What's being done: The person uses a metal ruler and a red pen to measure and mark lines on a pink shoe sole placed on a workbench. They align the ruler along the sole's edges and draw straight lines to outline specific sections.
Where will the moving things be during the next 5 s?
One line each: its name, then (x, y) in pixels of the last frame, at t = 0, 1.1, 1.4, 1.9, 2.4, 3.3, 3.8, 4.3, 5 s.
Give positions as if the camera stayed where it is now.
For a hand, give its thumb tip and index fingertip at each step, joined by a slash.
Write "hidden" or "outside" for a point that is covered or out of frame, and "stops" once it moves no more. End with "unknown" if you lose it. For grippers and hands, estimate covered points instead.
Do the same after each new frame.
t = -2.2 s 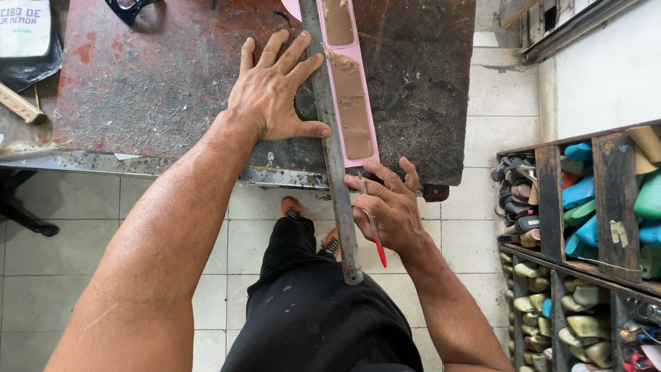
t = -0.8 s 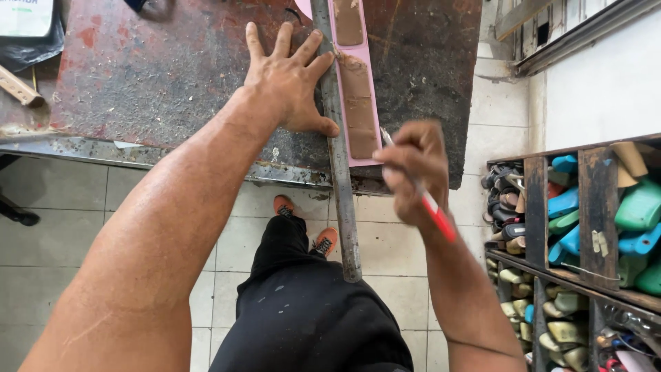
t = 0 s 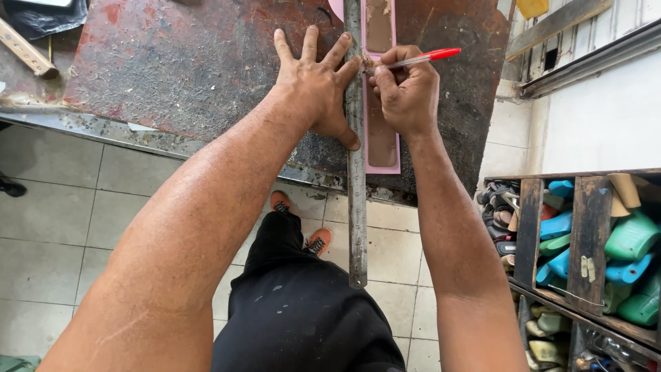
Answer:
long metal ruler: (355, 139) (356, 141) (355, 140) (354, 140) (355, 141) (355, 142) (353, 140) (354, 138) (318, 122)
red pen: (413, 61) (411, 139) (400, 68) (396, 51) (408, 164) (401, 131) (394, 44) (410, 238) (318, 248)
left hand: (365, 151)/(360, 57) (364, 150)/(361, 57) (362, 152)/(361, 58) (364, 152)/(361, 56) (363, 150)/(360, 57) (361, 152)/(358, 57) (361, 152)/(359, 55) (360, 151)/(359, 57) (339, 111)/(333, 33)
right hand: (378, 65)/(382, 66) (377, 152)/(377, 155) (372, 85)/(375, 84) (372, 55)/(375, 60) (380, 165)/(381, 166) (369, 146)/(378, 147) (367, 50)/(373, 51) (376, 233)/(381, 242) (296, 255)/(304, 224)

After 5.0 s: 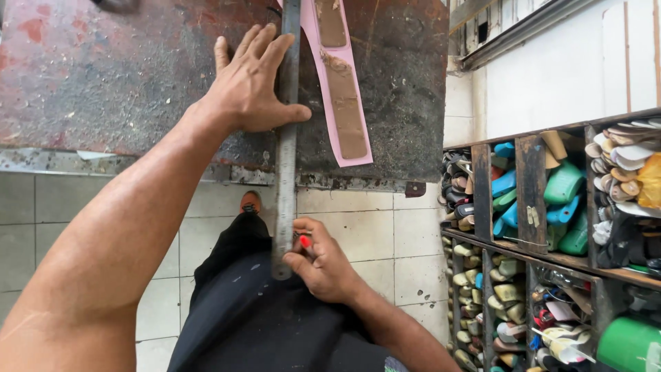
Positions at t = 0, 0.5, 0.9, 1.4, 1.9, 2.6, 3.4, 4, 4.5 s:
long metal ruler: (288, 126) (234, 119) (235, 109) (236, 105) (242, 96) (362, 76) (377, 114) (378, 117) (378, 120)
red pen: (307, 247) (384, 199) (436, 181) (479, 150) (466, 139) (424, 196) (399, 249) (402, 254) (402, 254)
left hand: (307, 113)/(289, 35) (250, 95)/(263, 43) (247, 88)/(253, 43) (266, 134)/(252, 105) (244, 126)/(231, 88) (353, 92)/(352, 80) (372, 136)/(362, 72) (372, 142)/(362, 79) (371, 142)/(355, 71)
right hand: (287, 258)/(289, 226) (369, 193)/(341, 194) (392, 171)/(396, 170) (434, 151)/(437, 154) (425, 135)/(426, 134) (384, 217)/(402, 167) (391, 240)/(398, 228) (391, 245)/(399, 230) (389, 246)/(398, 232)

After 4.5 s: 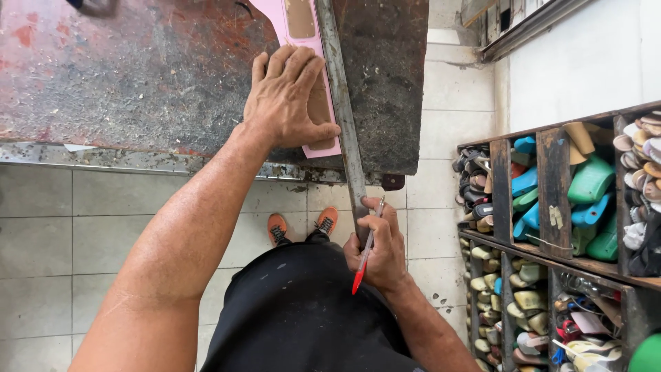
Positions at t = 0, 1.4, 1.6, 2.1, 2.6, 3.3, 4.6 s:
long metal ruler: (343, 109) (357, 174) (357, 174) (359, 172) (360, 173) (358, 176) (348, 175)
red pen: (369, 245) (387, 311) (385, 309) (386, 305) (384, 307) (389, 318) (382, 323)
left hand: (339, 131)/(321, 60) (336, 134)/(329, 71) (335, 133)/(328, 70) (334, 133)/(329, 69) (335, 132)/(331, 69) (335, 132)/(329, 73) (334, 132)/(327, 73)
right hand: (357, 237)/(363, 222) (373, 298)/(378, 288) (373, 295)/(377, 286) (373, 290)/(377, 284) (374, 291)/(376, 285) (375, 306)/(379, 294) (362, 315)/(370, 289)

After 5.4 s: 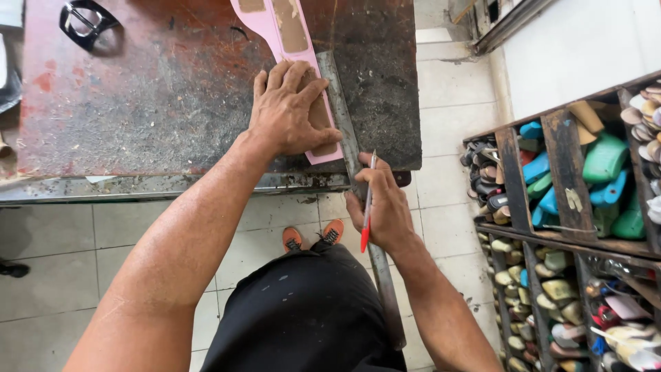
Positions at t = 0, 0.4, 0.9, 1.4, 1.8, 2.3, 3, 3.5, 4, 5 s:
red pen: (368, 202) (371, 203) (368, 201) (367, 202) (367, 202) (362, 205) (360, 207) (362, 207) (380, 191) (346, 106)
left hand: (342, 136)/(326, 81) (342, 142)/(326, 84) (341, 141)/(323, 88) (343, 138)/(324, 87) (337, 138)/(324, 86) (337, 111)/(314, 100) (342, 63)/(348, 60) (331, 98)/(335, 63) (338, 89)/(344, 59) (346, 52)/(349, 52)
right hand: (347, 196)/(360, 180) (351, 192)/(361, 183) (350, 189)/(359, 182) (350, 190)/(357, 183) (351, 191)/(359, 182) (352, 193)/(355, 184) (351, 195)/(353, 187) (362, 209)/(354, 188) (364, 166)/(356, 163) (328, 101)/(324, 98)

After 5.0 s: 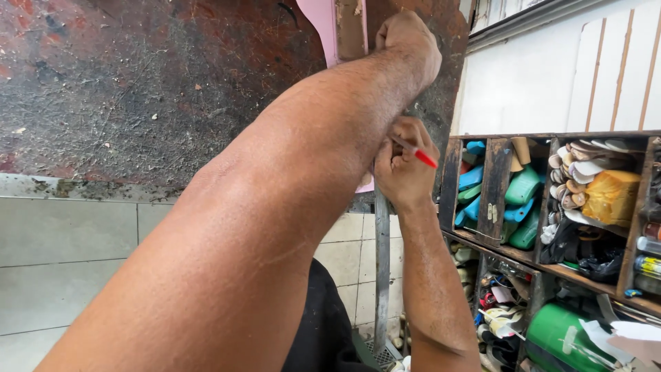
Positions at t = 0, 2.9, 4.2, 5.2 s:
red pen: (410, 149) (423, 130) (425, 113) (419, 185)
right hand: (389, 137)/(385, 132) (394, 127)/(394, 129) (396, 111)/(394, 120) (382, 170)/(389, 180)

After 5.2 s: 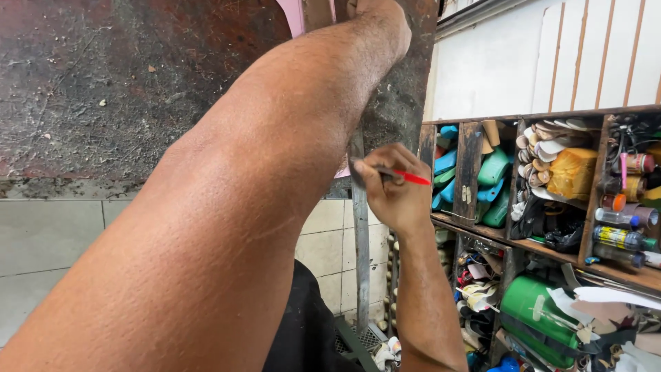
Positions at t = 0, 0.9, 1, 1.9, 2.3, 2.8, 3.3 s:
long metal ruler: (359, 191) (357, 190) (357, 190) (361, 202) (351, 190) (144, 186) outside
red pen: (395, 174) (383, 113) (381, 112) (367, 261) (378, 279) (321, 218) (164, 112)
left hand: (357, 60)/(370, 56) (382, 44)/(369, 50) (381, 46)/(369, 51) (370, 63)/(352, 51) (303, 212)/(294, 150) (171, 205)/(146, 157) outside
right hand: (357, 160)/(365, 169) (356, 91)/(358, 103) (359, 94)/(356, 103) (353, 268)/(363, 247) (360, 282)/(363, 257) (299, 258)/(316, 205) (200, 139)/(179, 114)

